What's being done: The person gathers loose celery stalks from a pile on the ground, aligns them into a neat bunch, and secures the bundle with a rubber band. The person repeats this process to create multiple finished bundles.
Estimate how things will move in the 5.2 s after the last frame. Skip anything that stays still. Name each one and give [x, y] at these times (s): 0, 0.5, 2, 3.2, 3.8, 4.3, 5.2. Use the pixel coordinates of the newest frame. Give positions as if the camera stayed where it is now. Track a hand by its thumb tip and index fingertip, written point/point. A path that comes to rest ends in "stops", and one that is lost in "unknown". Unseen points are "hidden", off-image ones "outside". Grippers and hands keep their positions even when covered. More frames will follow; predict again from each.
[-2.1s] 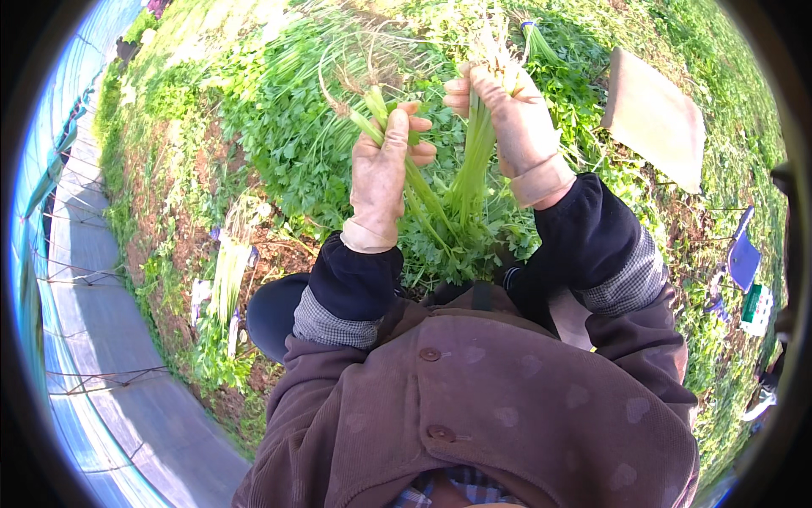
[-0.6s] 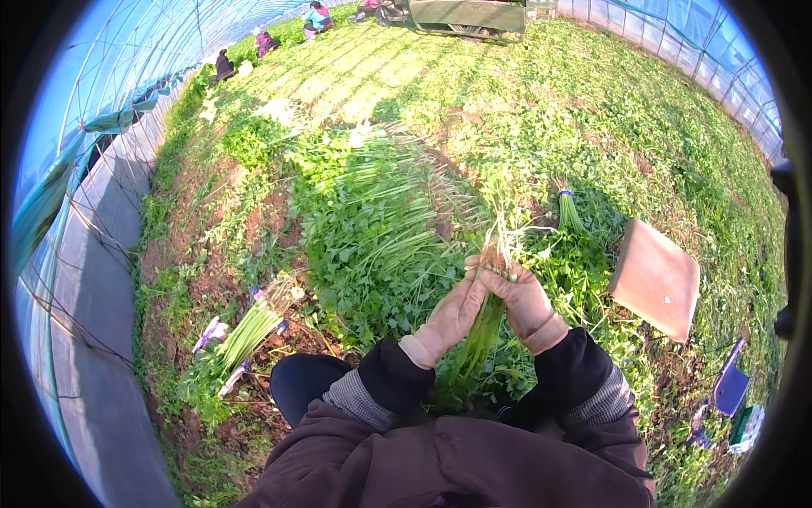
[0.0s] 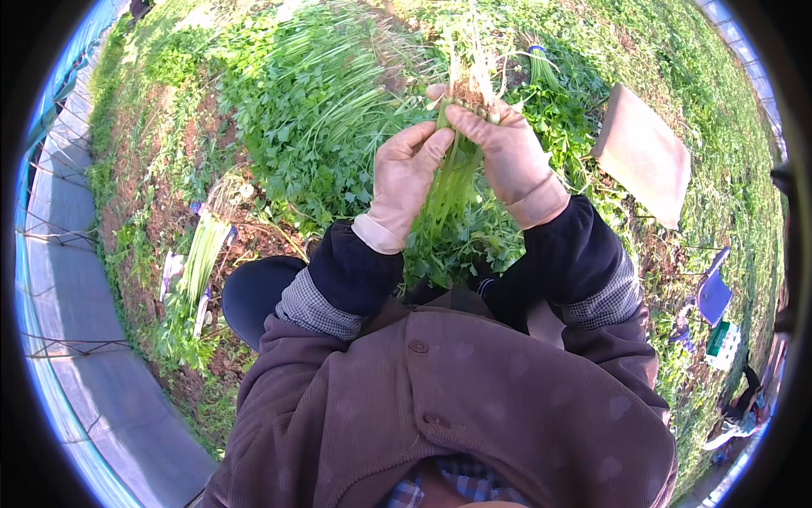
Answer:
bunch of celery stalks: [454, 171] [485, 147] [479, 200] [503, 149] [392, 41] [164, 252] [203, 255]
left hand: [448, 135]/[450, 127] [441, 162]/[427, 133] outside [396, 184]/[387, 160] [395, 96]/[310, 66] [157, 260]/[153, 239] [212, 253]/[194, 223]
right hand: [451, 109]/[439, 90] [538, 71]/[531, 56] [464, 136]/[451, 127] [564, 69]/[560, 51] outside [177, 172]/[171, 185] [216, 221]/[209, 216]

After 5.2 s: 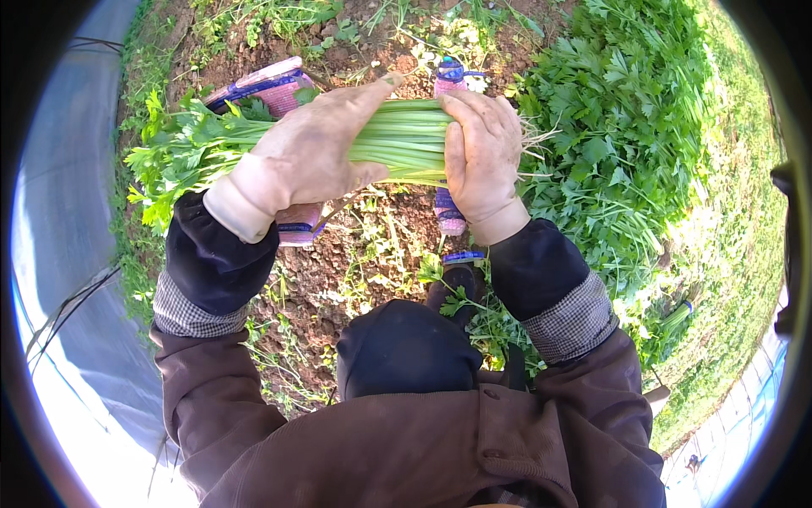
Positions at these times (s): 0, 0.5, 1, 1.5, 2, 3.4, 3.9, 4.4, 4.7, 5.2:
bunch of celery stalks: [362, 142] [321, 166] [322, 145] [319, 149] [325, 138] [325, 151] [326, 151] [320, 158] [314, 146] [334, 145]
left hand: [384, 161]/[410, 75] [413, 166]/[427, 117] [424, 158]/[444, 93] [424, 163]/[437, 120] [420, 158]/[444, 95] [425, 174]/[446, 104] [424, 180]/[440, 115] [422, 172]/[429, 126] [426, 157]/[421, 121] [324, 173]/[319, 102]
right hand: [447, 129]/[447, 103] [437, 121]/[446, 106] [435, 176]/[470, 98] [469, 126]/[473, 122] [476, 113]/[479, 117] [477, 145]/[484, 134] [495, 134]/[491, 120] [432, 157]/[455, 116] [439, 166]/[451, 118] [442, 164]/[454, 115]

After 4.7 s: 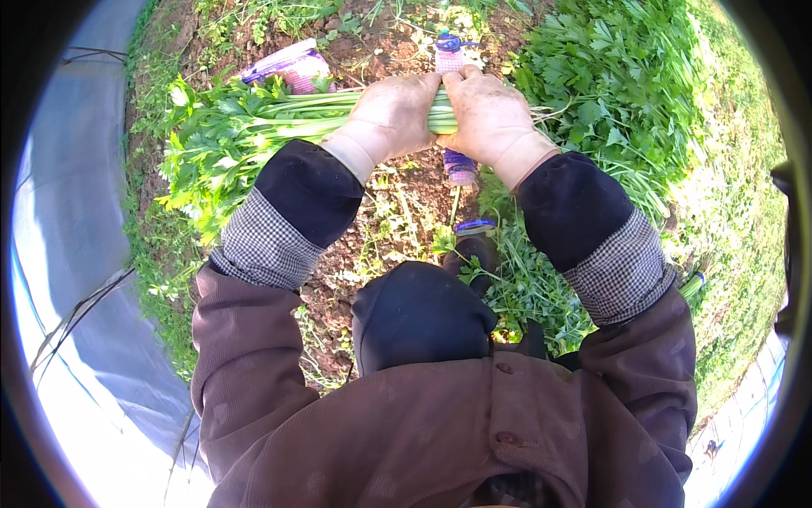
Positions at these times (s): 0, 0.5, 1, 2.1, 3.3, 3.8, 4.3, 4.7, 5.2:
bunch of celery stalks: [327, 121] [347, 118] [330, 127] [331, 125] [333, 125] [328, 123] [332, 126] [333, 125] [329, 113]
left hand: [432, 127]/[425, 93] [337, 146]/[331, 81] [426, 126]/[425, 98] [434, 133]/[440, 64] [436, 136]/[436, 82] [434, 131]/[431, 89] [435, 135]/[435, 91] [434, 131]/[440, 85] [442, 135]/[433, 86]
right hand: [444, 132]/[452, 88] [447, 131]/[455, 86] [512, 97]/[526, 69] [466, 105]/[484, 111] [557, 88]/[559, 77] [470, 87]/[466, 77] [484, 85]/[481, 74] [478, 91]/[471, 77] [444, 94]/[450, 88]

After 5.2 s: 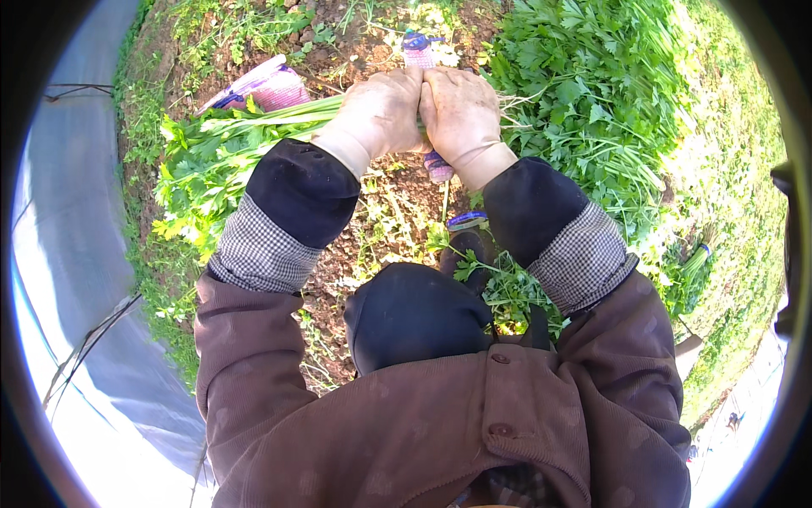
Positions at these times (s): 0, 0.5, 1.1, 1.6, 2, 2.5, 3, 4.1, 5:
bunch of celery stalks: [307, 124] [312, 122] [311, 121] [317, 114] [343, 122] [344, 127] [345, 125] [351, 135] [364, 121]
blue printed band: [467, 218] [467, 218] [467, 218] [467, 218] [467, 218] [467, 218] [467, 218] [455, 210] [490, 44]
left hand: [421, 133]/[406, 85] [420, 134]/[406, 84] [411, 140]/[404, 81] [432, 127]/[433, 59] [456, 109]/[454, 76] [450, 115]/[454, 68] [454, 109]/[452, 69] [459, 108]/[454, 79] [448, 124]/[454, 58]
right hand: [416, 92]/[423, 85] [479, 148]/[472, 155] [477, 128]/[469, 136] [496, 111]/[455, 70] [506, 80]/[481, 71] [485, 68]/[475, 63] [473, 58]/[466, 64] [456, 209]/[462, 205] [512, 33]/[467, 29]

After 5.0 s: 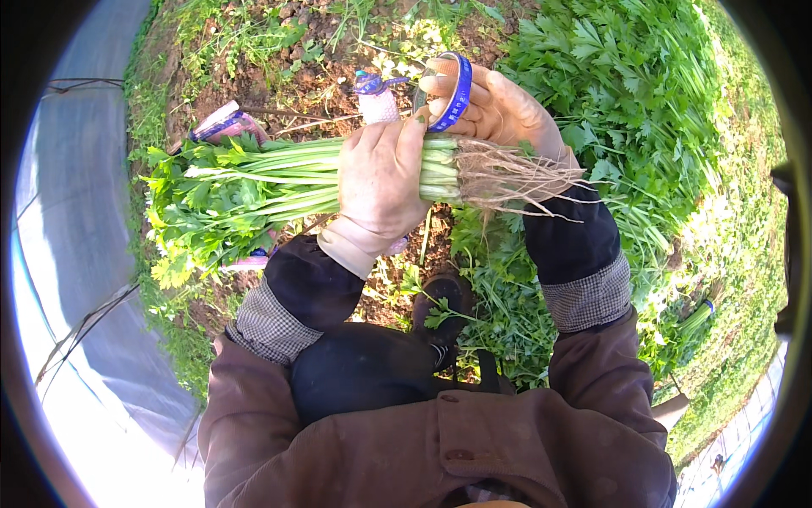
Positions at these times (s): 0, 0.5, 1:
blue printed band: [453, 93] [429, 89] [424, 87]
right hand: [494, 71]/[442, 64] [438, 130]/[415, 108] [442, 120]/[449, 91]

